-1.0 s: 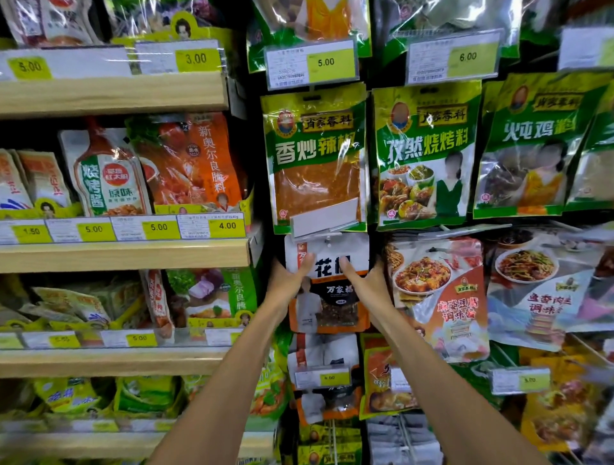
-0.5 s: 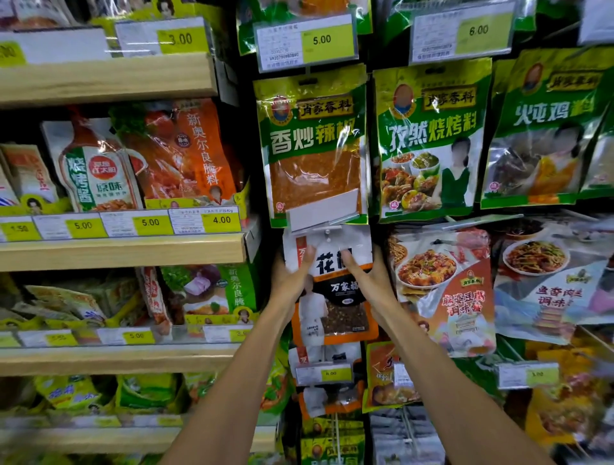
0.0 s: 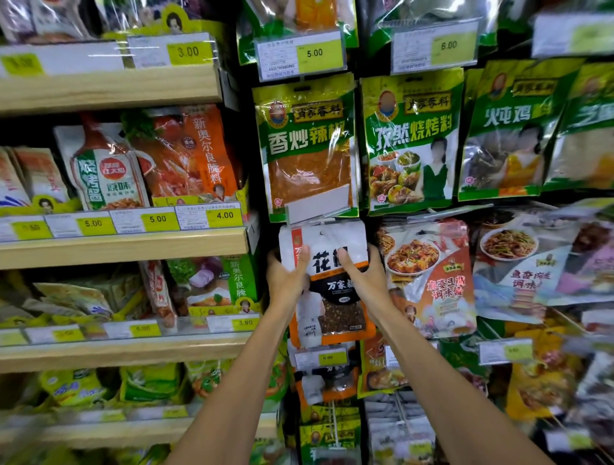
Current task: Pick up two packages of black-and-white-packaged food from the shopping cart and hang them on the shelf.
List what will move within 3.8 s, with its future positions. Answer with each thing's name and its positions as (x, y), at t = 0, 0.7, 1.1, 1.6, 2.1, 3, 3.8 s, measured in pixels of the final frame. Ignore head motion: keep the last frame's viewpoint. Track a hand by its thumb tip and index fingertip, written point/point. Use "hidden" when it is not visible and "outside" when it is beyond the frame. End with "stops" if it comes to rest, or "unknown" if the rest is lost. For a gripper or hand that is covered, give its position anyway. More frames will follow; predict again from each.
white, black and orange peppercorn packet: (327, 284) (304, 280) stops
left hand: (309, 243)/(287, 246) (415, 267)/(371, 249) (402, 249)/(375, 235) (409, 253)/(374, 242) (410, 260)/(379, 244) (498, 248)/(494, 239) outside
right hand: (338, 250)/(353, 238) (448, 264)/(471, 247) (439, 252)/(455, 244) (438, 248)/(444, 239) (449, 259)/(461, 244) (608, 261)/(594, 254) outside

